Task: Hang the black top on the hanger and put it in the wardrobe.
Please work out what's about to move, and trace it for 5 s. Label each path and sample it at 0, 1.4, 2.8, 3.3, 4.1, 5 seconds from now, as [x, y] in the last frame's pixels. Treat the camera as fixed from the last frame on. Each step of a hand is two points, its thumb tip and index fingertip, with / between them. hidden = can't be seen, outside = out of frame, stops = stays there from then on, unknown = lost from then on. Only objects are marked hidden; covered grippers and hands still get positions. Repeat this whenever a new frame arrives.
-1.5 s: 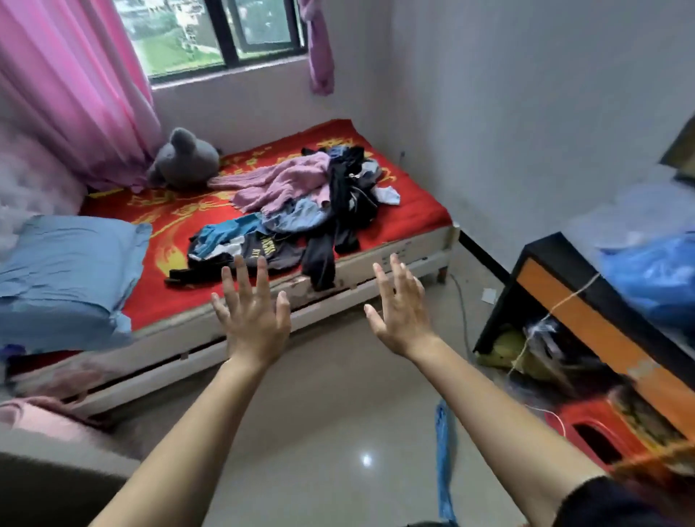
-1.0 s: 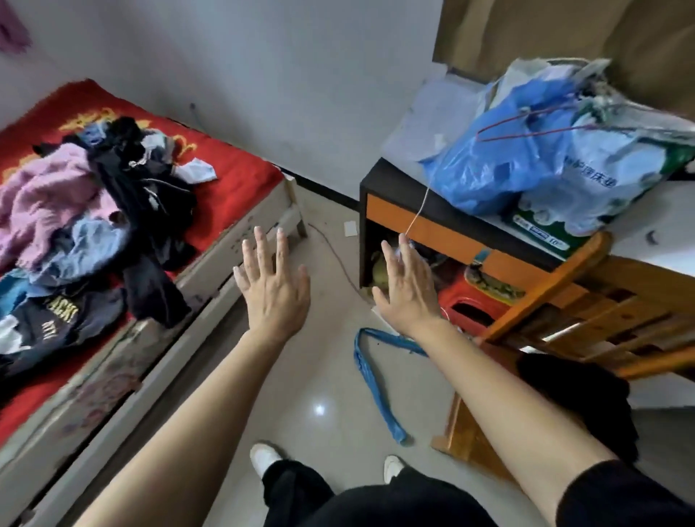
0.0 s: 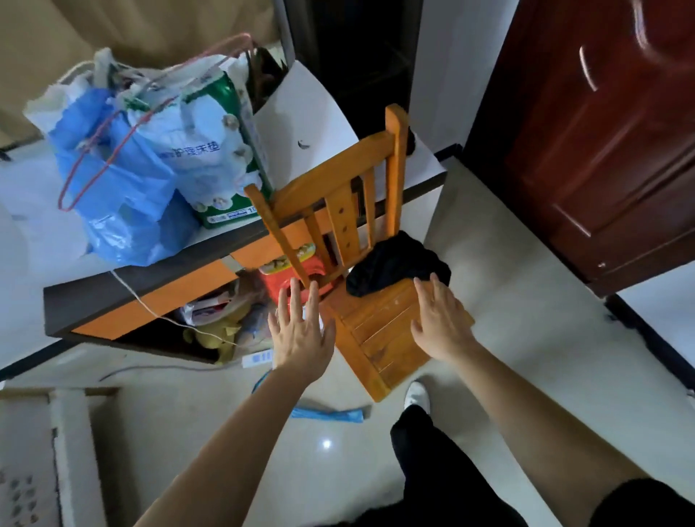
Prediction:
black long-sleeved top: [396, 264] [323, 288] hidden hidden hidden hidden
left hand: [330, 315]/[310, 281] [277, 288]/[268, 283] unknown
right hand: [410, 320]/[419, 275] [324, 268]/[319, 245] unknown

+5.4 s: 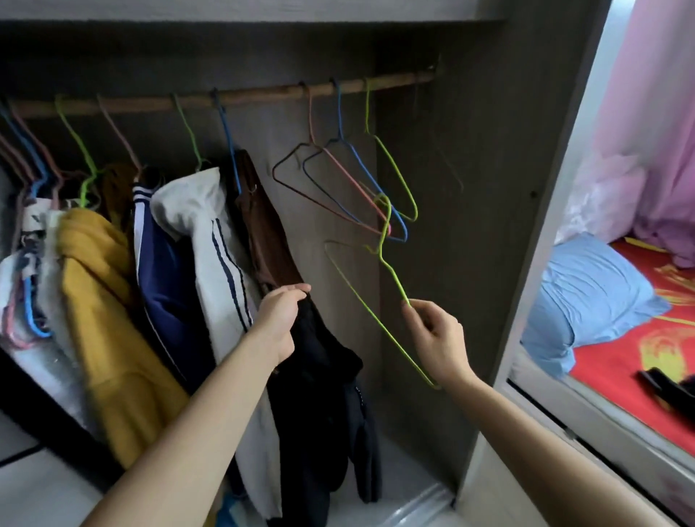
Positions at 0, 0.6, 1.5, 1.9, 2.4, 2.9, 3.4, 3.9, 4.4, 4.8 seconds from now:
black long-sleeved top: [317, 402] [353, 455] [403, 399] [402, 319] [431, 328] [398, 293] [397, 320] [387, 352] [371, 332] [368, 342]
lime green hanger: [382, 288] [481, 443] [444, 413] [461, 357] [509, 342] [511, 335] [520, 287] [438, 272] [435, 226] [381, 227]
left hand: [304, 296]/[312, 288] [342, 356]/[350, 338] [402, 327]/[395, 309] [363, 262]/[365, 250] [377, 267]/[374, 285] [352, 152]/[333, 178] [337, 185]/[334, 174] [375, 203]/[358, 215] [351, 173]/[339, 191] [301, 190]/[295, 209]
right hand: [407, 307]/[405, 305] [457, 404]/[446, 413] [422, 344]/[409, 354] [447, 271]/[452, 292] [509, 245]/[530, 270] [518, 254]/[497, 266] [501, 221]/[479, 239] [460, 206]/[461, 214] [413, 310]/[408, 271] [446, 334]/[448, 312]

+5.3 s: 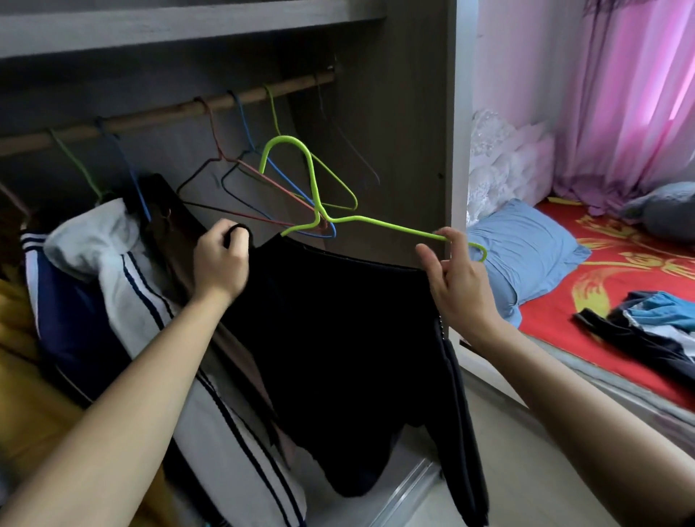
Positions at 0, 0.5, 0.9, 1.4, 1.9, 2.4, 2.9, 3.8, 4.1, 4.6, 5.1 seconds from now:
black long-sleeved top: [347, 353] [370, 345] [366, 352] [341, 380] [334, 360] [338, 377] [380, 383] [357, 345] [361, 345] [397, 306] [367, 305]
lime green hanger: [326, 230] [342, 246] [355, 258] [321, 259] [304, 272] [307, 279] [345, 284] [309, 234] [284, 230] [241, 174] [208, 183]
left hand: [240, 229]/[243, 246] [307, 263]/[312, 254] [332, 241]/[343, 241] [308, 243]/[302, 257] [287, 253]/[277, 269] [292, 259]/[282, 264] [352, 254]/[342, 272] [326, 187]/[337, 220] [297, 179]/[317, 202] [155, 239]/[156, 187] [151, 241]/[152, 227]
right hand: [423, 250]/[435, 236] [436, 241]/[445, 243] [420, 267]/[442, 277] [390, 320]/[409, 279] [426, 334]/[423, 320] [440, 331]/[433, 312] [399, 293]/[415, 299] [368, 254]/[378, 253] [341, 246]/[355, 260] [309, 172]/[330, 185] [289, 179]/[312, 197]

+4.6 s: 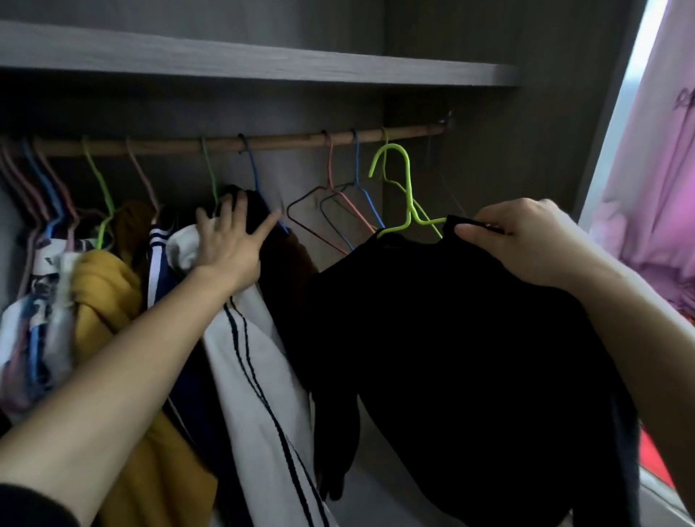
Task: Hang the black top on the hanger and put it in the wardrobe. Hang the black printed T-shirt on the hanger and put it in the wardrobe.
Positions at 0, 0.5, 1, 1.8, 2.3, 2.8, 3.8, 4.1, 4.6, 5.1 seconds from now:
black long-sleeved top: [467, 369] [424, 362] [417, 349] [299, 297] stops
lime green hanger: [410, 217] [396, 217] [373, 192] [280, 184] stops
pink hanger: [329, 215] [329, 215] [329, 215] [354, 225] hidden hidden hidden hidden hidden hidden
left hand: [259, 253]/[275, 205] [253, 254]/[254, 241] [249, 260]/[258, 246] [285, 231]/[301, 215] [677, 396]/[677, 351] outside outside outside outside outside
right hand: [458, 224]/[470, 240] [441, 228]/[455, 249] [402, 203]/[421, 224] [399, 230]/[399, 232] outside outside outside outside outside outside

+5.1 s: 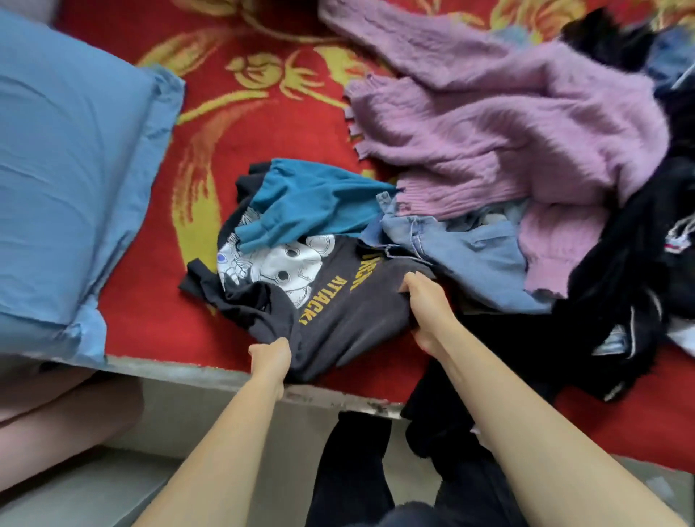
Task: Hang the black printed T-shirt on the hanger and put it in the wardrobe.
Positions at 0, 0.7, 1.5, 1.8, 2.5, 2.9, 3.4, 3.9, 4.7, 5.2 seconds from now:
black printed T-shirt with blue sleeve: [304, 266] outside [545, 341] [248, 525] outside hidden hidden hidden hidden outside

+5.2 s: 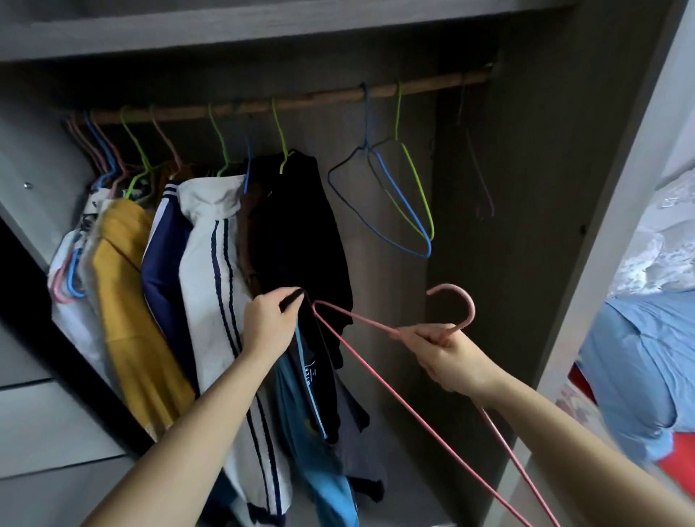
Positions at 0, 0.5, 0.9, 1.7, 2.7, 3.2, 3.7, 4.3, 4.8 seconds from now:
black printed T-shirt with blue sleeve: [326, 418] [330, 435] [353, 440] [353, 388] [373, 396] [373, 403] [401, 425] [460, 426] [466, 423]
pink hanger: [434, 386] [466, 401] [428, 418] [419, 315] [414, 295] [394, 311] [387, 313] [465, 293] [466, 329]
left hand: [299, 294]/[297, 285] [317, 305]/[313, 299] [349, 312]/[346, 308] [362, 260]/[348, 284] [379, 247]/[383, 272] [357, 270]/[353, 291] [373, 292]/[367, 310] [408, 267]/[403, 290] [395, 253]/[383, 279]
right hand: [405, 332]/[391, 341] [433, 349]/[420, 368] [389, 352]/[379, 367] [446, 305]/[446, 306] [439, 391]/[438, 347] [503, 415]/[493, 391] [546, 395]/[545, 390] [510, 312]/[522, 327] [497, 345]/[498, 360]

